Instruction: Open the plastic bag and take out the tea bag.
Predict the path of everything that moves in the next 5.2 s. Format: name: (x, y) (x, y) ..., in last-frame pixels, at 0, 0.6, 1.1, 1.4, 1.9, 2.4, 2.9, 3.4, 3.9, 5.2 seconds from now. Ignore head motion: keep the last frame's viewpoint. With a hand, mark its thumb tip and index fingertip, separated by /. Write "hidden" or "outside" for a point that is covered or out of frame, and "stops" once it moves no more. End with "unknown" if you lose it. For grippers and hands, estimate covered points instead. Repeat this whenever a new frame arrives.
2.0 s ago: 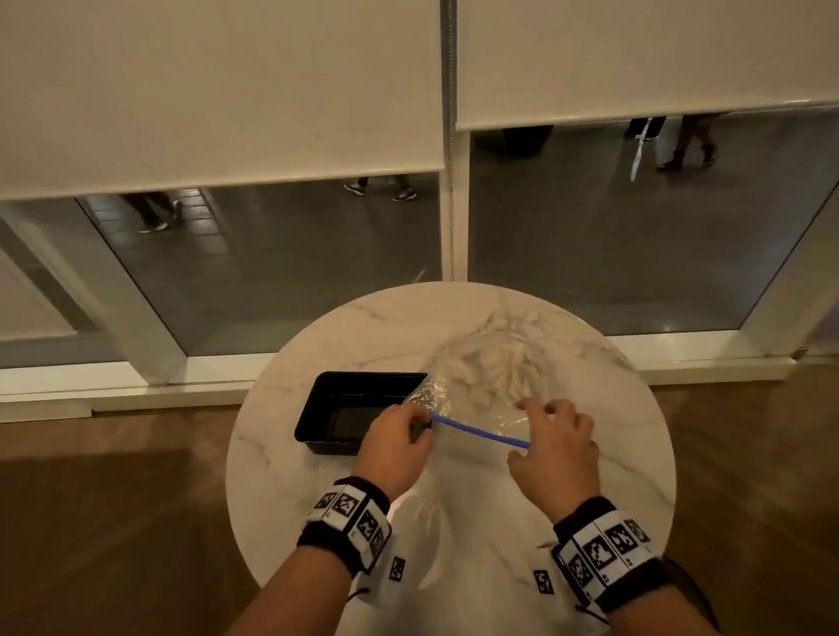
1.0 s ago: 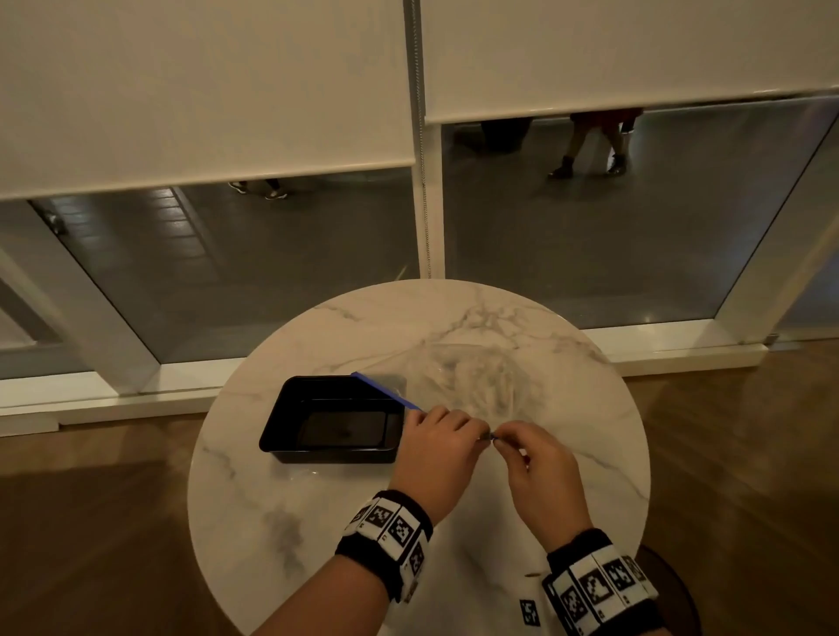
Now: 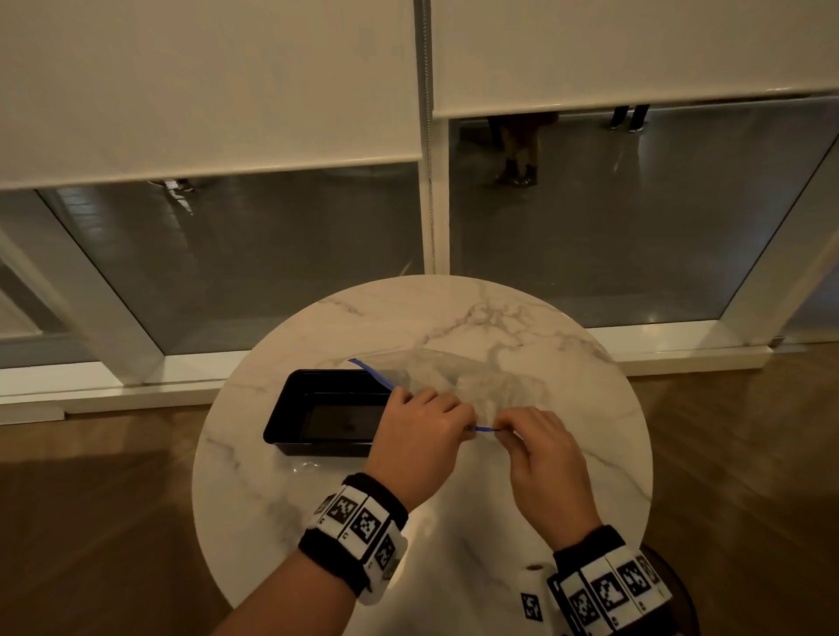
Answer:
clear plastic bag with blue zipper: (465, 384) (488, 400) (478, 425) (478, 431) (489, 421) (496, 415) (507, 395) (526, 377) (532, 380) (491, 376)
black plastic tray: (333, 412) (333, 412) (330, 447) (324, 466) (339, 467) stops
left hand: (470, 432)/(462, 433) (369, 428)/(371, 408) (344, 481)/(350, 478) (333, 509)/(343, 503) (370, 518)/(375, 496) (446, 473)/(440, 471) (468, 462)/(446, 464) (485, 418)/(479, 421) (493, 430)/(485, 436) (447, 458)/(461, 403)
right hand: (502, 436)/(496, 433) (580, 432)/(576, 428) (462, 520)/(460, 483) (482, 489)/(476, 485) (494, 479)/(497, 481) (481, 469)/(485, 469) (484, 453)/(484, 453) (496, 432)/(491, 436) (487, 445)/(491, 442) (477, 393)/(499, 384)

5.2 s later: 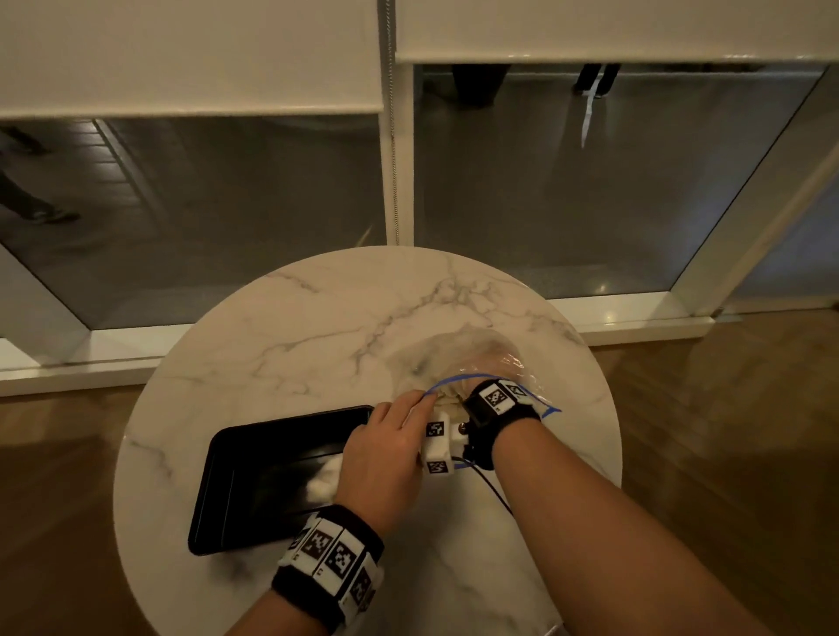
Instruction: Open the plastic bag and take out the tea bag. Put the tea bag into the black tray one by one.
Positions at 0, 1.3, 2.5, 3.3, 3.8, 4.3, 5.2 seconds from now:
clear plastic bag with blue zipper: (465, 371) (471, 383) (498, 402) (473, 392) (473, 398) (473, 398) (491, 380)
bunch of white tea bags: hidden hidden hidden (466, 454) (441, 452) (387, 479) (331, 476)
left hand: (415, 462)/(431, 401) (413, 476)/(447, 416) (421, 446)/(432, 391) (425, 476)/(433, 437) (383, 493)/(390, 480) (343, 441)/(368, 434) (316, 455)/(329, 445)
right hand: (448, 386)/(471, 374) (465, 389)/(477, 382) (435, 435)/(437, 418) (471, 454)/(466, 434) (446, 452)/(440, 432) (393, 473)/(392, 448) (469, 423)/(469, 398)

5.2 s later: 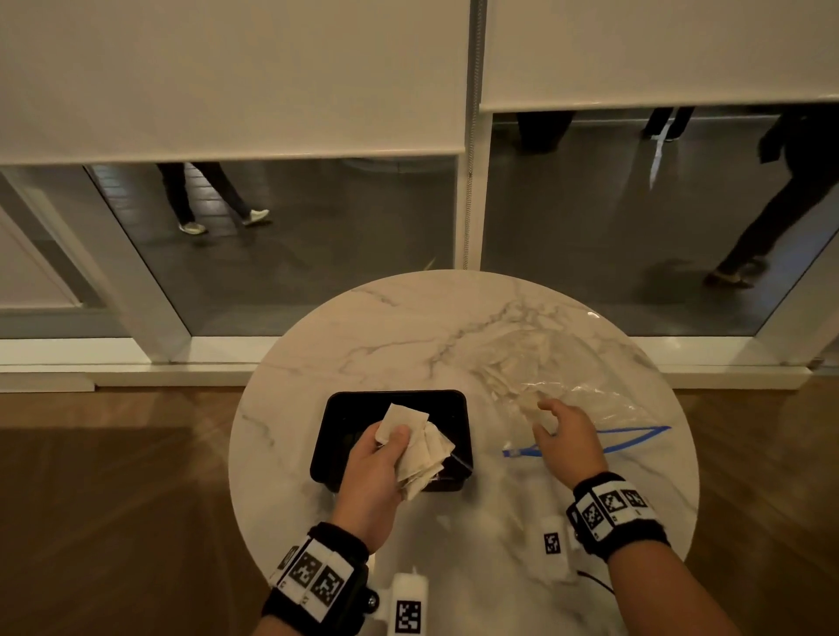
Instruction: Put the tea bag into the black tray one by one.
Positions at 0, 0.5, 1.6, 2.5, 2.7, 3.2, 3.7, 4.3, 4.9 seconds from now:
bunch of white tea bags: (417, 449) (429, 437) (464, 415) (488, 421) (493, 417) (489, 430) (482, 435) (483, 438) (483, 443)
white tea bag with string: hidden hidden (450, 458) (361, 419) (355, 405) (363, 411) (358, 417) (360, 414) (358, 421)
left hand: (405, 429)/(416, 422) (415, 413)/(424, 404) (444, 472)/(462, 420) (353, 398)/(357, 403) (342, 391)/(345, 396) (350, 400)/(355, 402) (341, 407)/(346, 408) (342, 405)/(348, 407) (331, 409)/(340, 411)
right hand: (538, 428)/(537, 405) (503, 402)/(497, 403) (473, 387)/(447, 376) (492, 403)/(477, 393) (497, 402)/(482, 391) (491, 416)/(478, 409) (486, 420)/(475, 414) stops

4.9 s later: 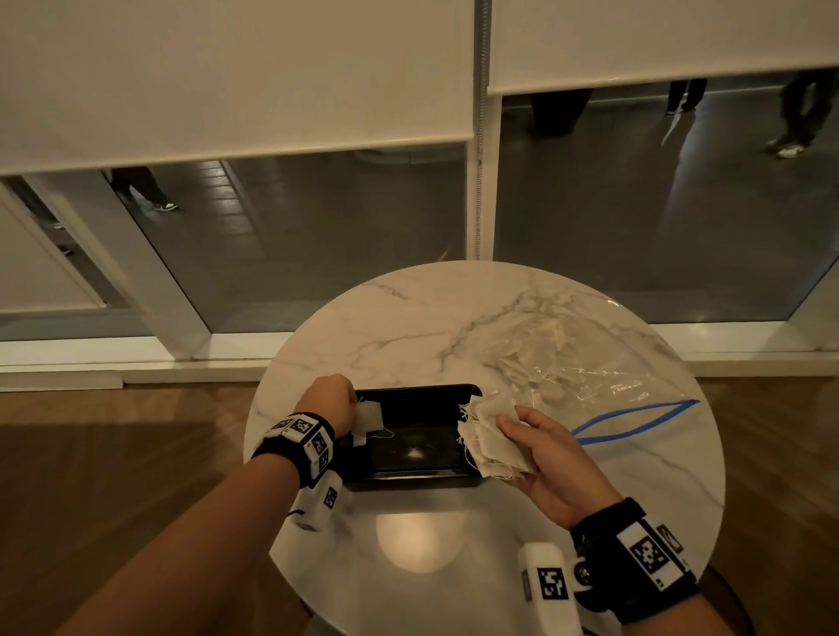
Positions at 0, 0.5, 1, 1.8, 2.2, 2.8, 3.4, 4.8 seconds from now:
bunch of white tea bags: (494, 438) (493, 441) (475, 444) (480, 453) (472, 461) (466, 449) (465, 465) (483, 454)
white tea bag with string: hidden hidden (450, 398) (435, 403) (439, 423) (433, 415) (407, 397) (369, 417)
left hand: (342, 404)/(351, 406) (349, 397)/(353, 396) (448, 393)/(469, 405) (415, 405)/(418, 400) (420, 412)/(426, 395) (414, 413)/(420, 410) (389, 391)/(392, 394) (354, 412)/(360, 412)
right hand: (497, 420)/(488, 412) (495, 421)/(485, 414) (481, 421)/(457, 409) (478, 426)/(460, 415) (466, 434)/(448, 422) (471, 429)/(461, 415) (463, 439)/(450, 425) (485, 431)/(476, 421)

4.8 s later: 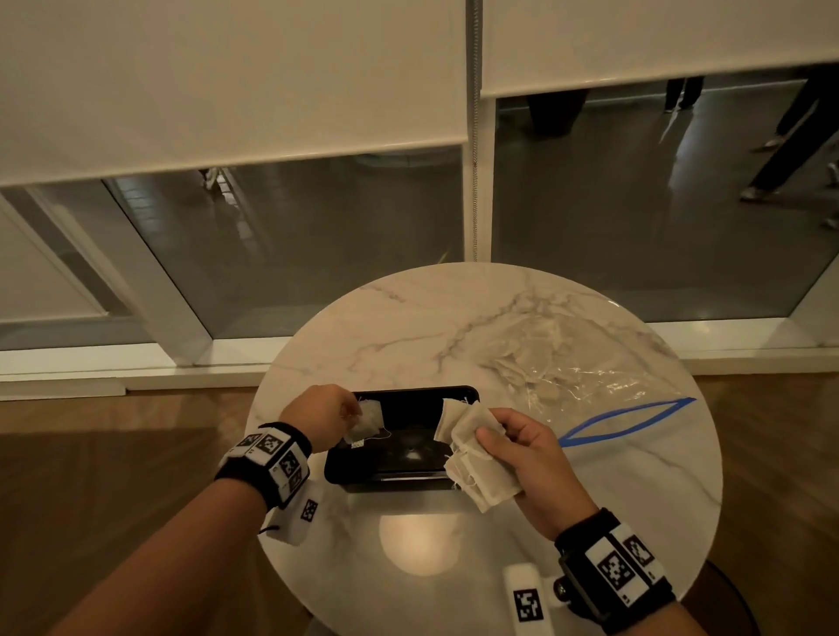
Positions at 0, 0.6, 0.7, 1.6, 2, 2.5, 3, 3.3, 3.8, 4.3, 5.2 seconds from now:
bunch of white tea bags: (477, 455) (474, 460) (474, 460) (475, 464) (472, 461) (467, 472) (455, 479) (460, 472) (468, 471) stops
white tea bag with string: (450, 420) (446, 425) (447, 425) (445, 428) (440, 426) (427, 431) (416, 436) (392, 425) (363, 424) stops
left hand: (350, 415)/(357, 415) (355, 411)/(362, 411) (355, 410)/(362, 409) (349, 400)/(361, 398) (412, 383)/(420, 393) (410, 415)/(419, 418) (398, 428)/(403, 430) (376, 411)/(379, 411) (353, 410)/(357, 413) (355, 408)/(369, 414) (352, 409)/(369, 408)
right hand: (479, 432)/(470, 422) (476, 438)/(467, 426) (476, 438)/(466, 428) (475, 440)/(465, 430) (471, 438)/(459, 426) (463, 444)/(448, 427) (450, 452)/(437, 433) (458, 451)/(449, 437) (467, 449)/(458, 435) stops

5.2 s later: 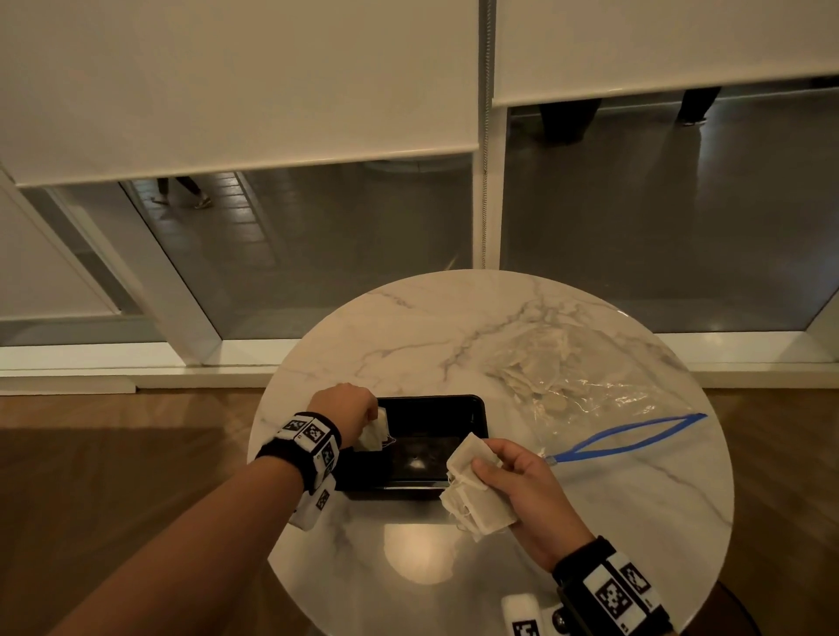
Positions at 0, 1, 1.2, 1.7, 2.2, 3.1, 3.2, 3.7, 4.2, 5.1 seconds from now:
bunch of white tea bags: (477, 486) (471, 481) (462, 497) (455, 502) (447, 509) (463, 505) stops
white tea bag with string: (471, 456) (466, 449) (456, 451) (444, 451) (430, 442) (365, 442) (365, 442) (368, 440) (369, 441) (371, 426)
left hand: (357, 416)/(373, 414) (412, 400)/(416, 411) (450, 430)/(454, 447) (425, 454)/(434, 450) (408, 438)/(416, 434) (355, 430)/(361, 429) (357, 430)/(363, 431) (361, 422)/(370, 424) (358, 419)/(369, 422) (405, 447)/(379, 468)
right hand: (475, 464)/(466, 450) (473, 456)/(464, 450) (461, 456)/(457, 452) (453, 460)/(451, 454) (445, 464)/(445, 462) (464, 465)/(461, 461) stops

